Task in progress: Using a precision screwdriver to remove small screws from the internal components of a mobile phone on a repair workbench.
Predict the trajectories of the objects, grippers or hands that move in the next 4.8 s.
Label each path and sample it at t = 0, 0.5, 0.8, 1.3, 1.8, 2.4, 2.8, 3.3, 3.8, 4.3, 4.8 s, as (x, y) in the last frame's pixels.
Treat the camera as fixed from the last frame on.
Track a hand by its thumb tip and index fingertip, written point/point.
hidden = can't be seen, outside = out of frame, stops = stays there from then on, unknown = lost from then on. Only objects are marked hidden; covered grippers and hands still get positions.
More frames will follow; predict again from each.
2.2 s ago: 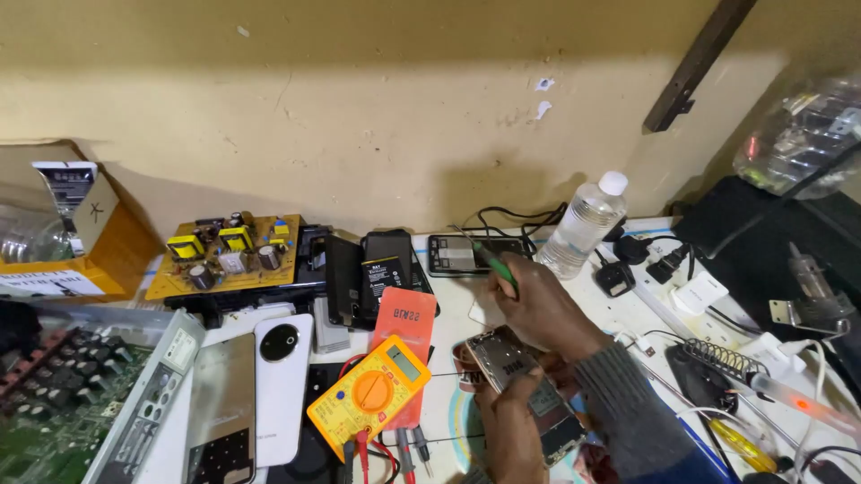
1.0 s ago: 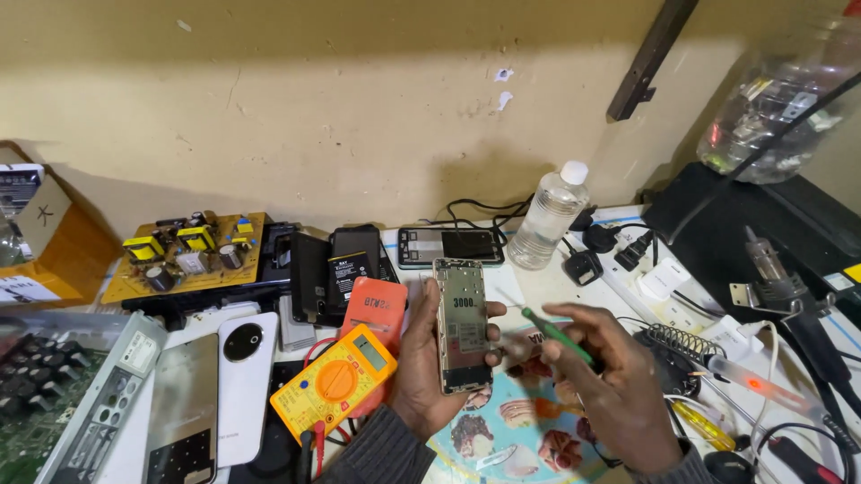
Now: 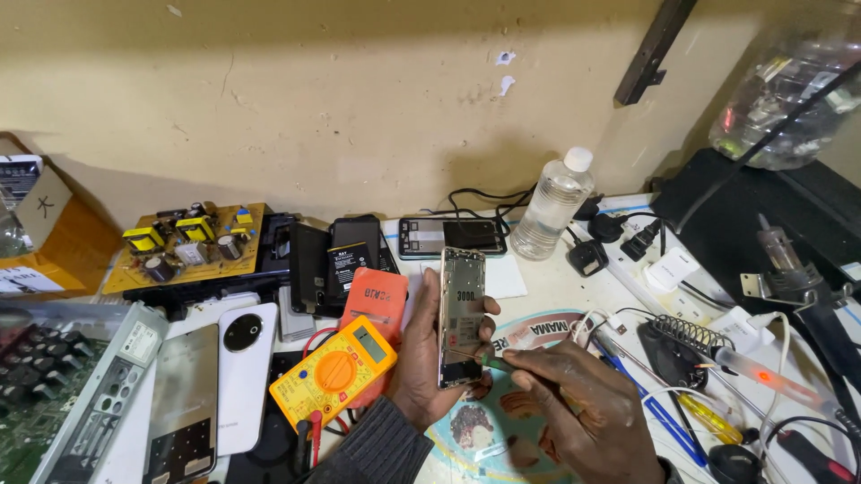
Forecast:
opened smartphone with metal inner plate: (461, 317) (463, 321) (461, 320) (462, 322) (458, 320) (451, 320) (432, 297) (445, 299) (453, 303) (456, 304) (471, 309)
green precision screwdriver: (511, 368) (537, 363) (535, 354) (537, 351) (535, 352) (558, 329) (584, 317) (555, 340) (553, 352) (553, 344) (543, 343)
left hand: (431, 273)/(479, 286) (443, 274)/(483, 313) (444, 271)/(479, 310) (447, 275)/(478, 288) (446, 273)/(473, 282) (412, 275)/(482, 278) (387, 261)/(451, 259) (403, 258)/(472, 255) (408, 259)/(489, 255) (412, 260)/(494, 256) (450, 265)/(505, 265)
right hand: (522, 378)/(510, 353) (550, 362)/(528, 356) (554, 358)/(540, 347) (548, 361)/(545, 349) (551, 360)/(543, 337) (570, 335)/(563, 323) (589, 321)/(587, 313) (560, 346)/(557, 329) (563, 350)/(560, 343) (560, 350)/(562, 339) (563, 342)/(548, 353)

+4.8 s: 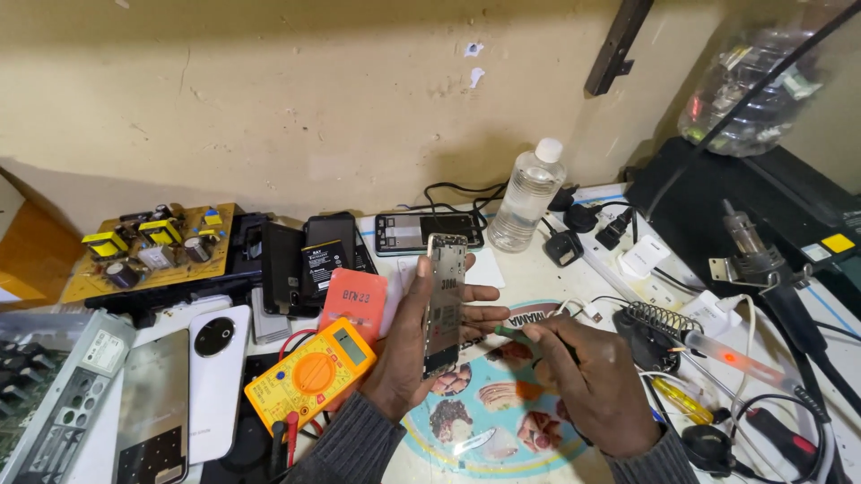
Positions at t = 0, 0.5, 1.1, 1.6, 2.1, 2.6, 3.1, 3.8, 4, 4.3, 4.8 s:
opened smartphone with metal inner plate: (444, 304) (447, 306) (443, 305) (439, 306) (426, 301) (424, 288) (435, 292) (449, 300) stops
green precision screwdriver: (518, 335) (524, 329) (521, 325) (533, 322) (552, 308) (504, 346) (495, 349) (505, 344) stops
left hand: (421, 261)/(478, 258) (426, 261)/(474, 258) (420, 259)/(478, 270) (411, 258)/(472, 272) (378, 256)/(454, 265) (375, 250)/(449, 243) (390, 251)/(471, 241) (413, 258)/(486, 250) stops
right hand: (537, 333)/(523, 344) (531, 338)/(522, 331) (521, 330)/(527, 323) (533, 334)/(538, 321) (554, 317)/(558, 305) (507, 355)/(508, 337) (498, 361)/(499, 337) (508, 353)/(507, 330) (508, 353)/(508, 329) (508, 354)/(507, 331) (502, 353)/(499, 333)

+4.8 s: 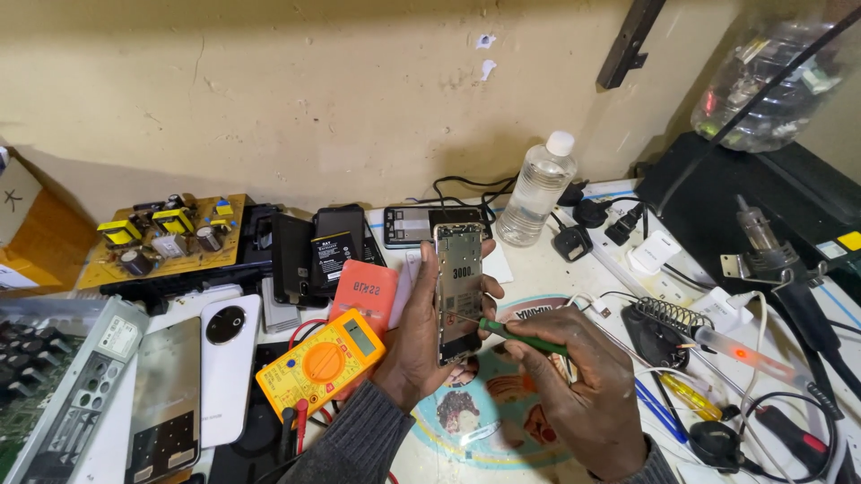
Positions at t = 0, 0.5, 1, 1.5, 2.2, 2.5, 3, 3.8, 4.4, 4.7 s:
opened smartphone with metal inner plate: (459, 293) (430, 271) (440, 286) (434, 281) (431, 279) (427, 277) (421, 273) (432, 265) stops
green precision screwdriver: (514, 336) (507, 270) (512, 264) (511, 270) (503, 269) (508, 266) (535, 251) (530, 263) (528, 254) (529, 254)
left hand: (427, 247)/(491, 241) (418, 221)/(449, 240) (435, 225)/(451, 262) (422, 224)/(449, 262) (425, 222)/(446, 258) (415, 222)/(442, 256) (386, 224)/(435, 253) (378, 218)/(466, 218) (383, 217)/(471, 218) (388, 217)/(473, 218)
right hand: (511, 345)/(508, 325) (505, 275)/(500, 262) (511, 276)/(506, 261) (515, 269)/(506, 257) (508, 280)/(508, 251) (515, 274)/(516, 258) (542, 253)/(543, 242) (532, 248)/(530, 251) (530, 240)/(530, 244) (531, 240)/(528, 240)

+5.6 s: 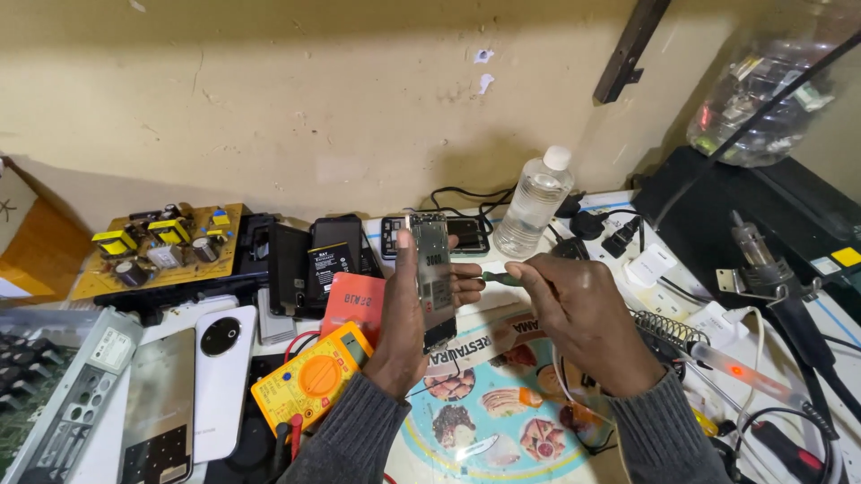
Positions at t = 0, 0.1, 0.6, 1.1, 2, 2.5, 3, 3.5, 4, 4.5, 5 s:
opened smartphone with metal inner plate: (433, 281) (432, 279) (436, 283) (433, 284) (424, 297) (446, 289) (448, 290) (450, 291) (443, 293) stops
green precision screwdriver: (510, 280) (508, 277) (512, 269) (508, 274) (529, 263) (498, 273) (497, 272) (499, 275) (504, 275) (514, 267) (511, 266)
left hand: (396, 232)/(450, 237) (394, 232)/(449, 237) (405, 235)/(461, 251) (400, 235)/(459, 253) (381, 250)/(446, 278) (399, 243)/(490, 255) (404, 246)/(491, 255) (409, 247)/(494, 258) (424, 238)/(470, 253) (429, 244)/(464, 264) (425, 243)/(462, 265)
right hand: (525, 268)/(514, 289) (515, 272)/(502, 274) (509, 283)/(513, 254) (516, 268)/(511, 264) (540, 259)/(533, 254) (505, 268)/(492, 252) (501, 268)/(490, 255) (500, 273)/(486, 256) (512, 270)/(496, 271) (521, 275)/(523, 256) (522, 276)/(517, 252)

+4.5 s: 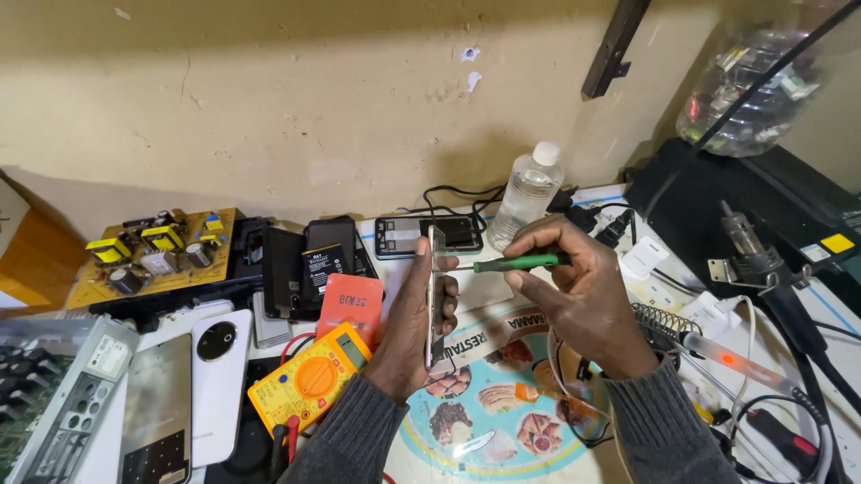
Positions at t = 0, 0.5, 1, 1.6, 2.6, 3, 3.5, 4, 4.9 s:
green precision screwdriver: (504, 263) (502, 263) (503, 264) (510, 268) (522, 248) (534, 245) (533, 245) (521, 252) (519, 262)
left hand: (420, 243)/(457, 262) (416, 242)/(455, 263) (416, 241)/(453, 264) (399, 243)/(446, 260) (386, 250)/(469, 244) (386, 238)/(470, 226) (391, 238)/(473, 232) (426, 251)/(462, 247) (433, 243)/(463, 245)
right hand: (511, 272)/(513, 252) (513, 272)/(507, 249) (510, 275)/(510, 249) (512, 275)/(513, 257) (535, 244)/(525, 232) (547, 240)/(541, 234) (547, 240)/(539, 232) (529, 257)/(520, 245) (535, 249)/(525, 254)

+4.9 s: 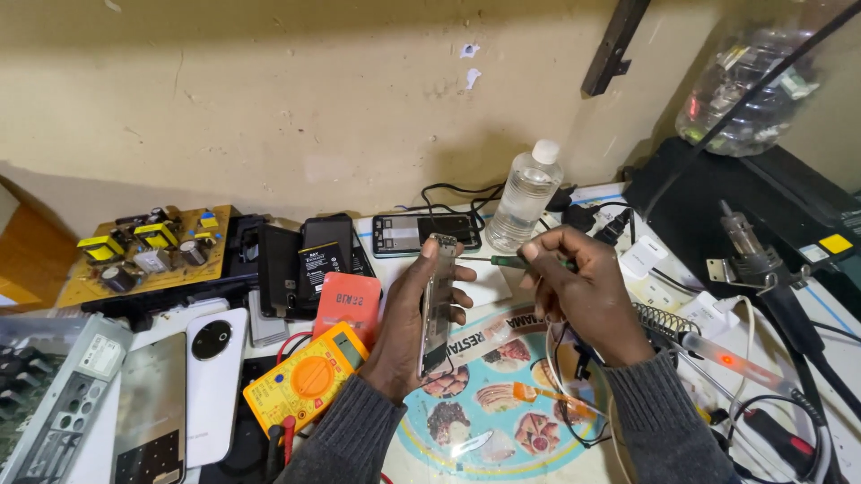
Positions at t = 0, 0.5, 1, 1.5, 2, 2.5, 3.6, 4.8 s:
left hand: (429, 243)/(460, 245) (398, 240)/(446, 248) (394, 242)/(441, 255) (388, 238)/(458, 244) (386, 245)/(459, 242) (402, 244)/(453, 244) (406, 242)/(447, 246) (378, 240)/(439, 248)
right hand: (533, 249)/(522, 254) (518, 268)/(518, 250) (527, 265)/(523, 254) (525, 253)/(522, 245) (524, 253)/(520, 246) (521, 260)/(509, 280) (518, 261)/(510, 264) (515, 268)/(510, 258)

